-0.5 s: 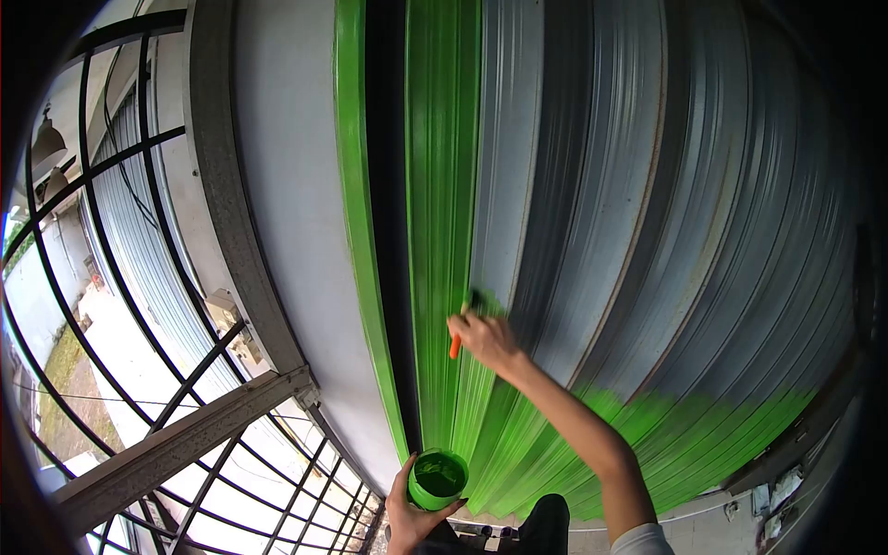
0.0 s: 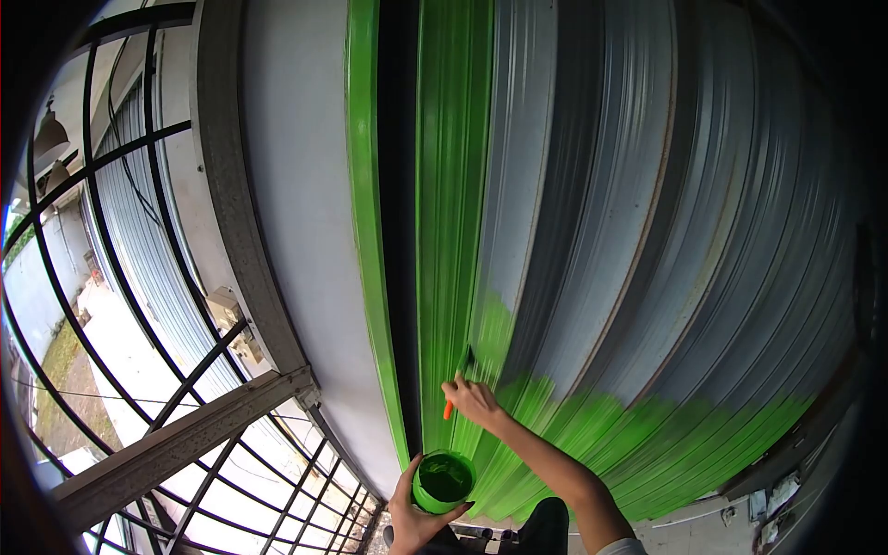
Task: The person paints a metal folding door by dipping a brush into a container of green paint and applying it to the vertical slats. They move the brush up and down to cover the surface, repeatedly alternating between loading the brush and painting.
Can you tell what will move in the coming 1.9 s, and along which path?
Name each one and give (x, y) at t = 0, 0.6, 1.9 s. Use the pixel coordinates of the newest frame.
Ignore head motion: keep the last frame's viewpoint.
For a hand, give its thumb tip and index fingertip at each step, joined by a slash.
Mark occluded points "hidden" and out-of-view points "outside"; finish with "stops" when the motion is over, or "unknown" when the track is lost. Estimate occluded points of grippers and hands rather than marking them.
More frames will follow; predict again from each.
paintbrush with orange handle: (458, 383) (456, 317) (449, 364)
right hand: (453, 386)/(456, 385) (456, 329)/(454, 322) (443, 373)/(444, 371)

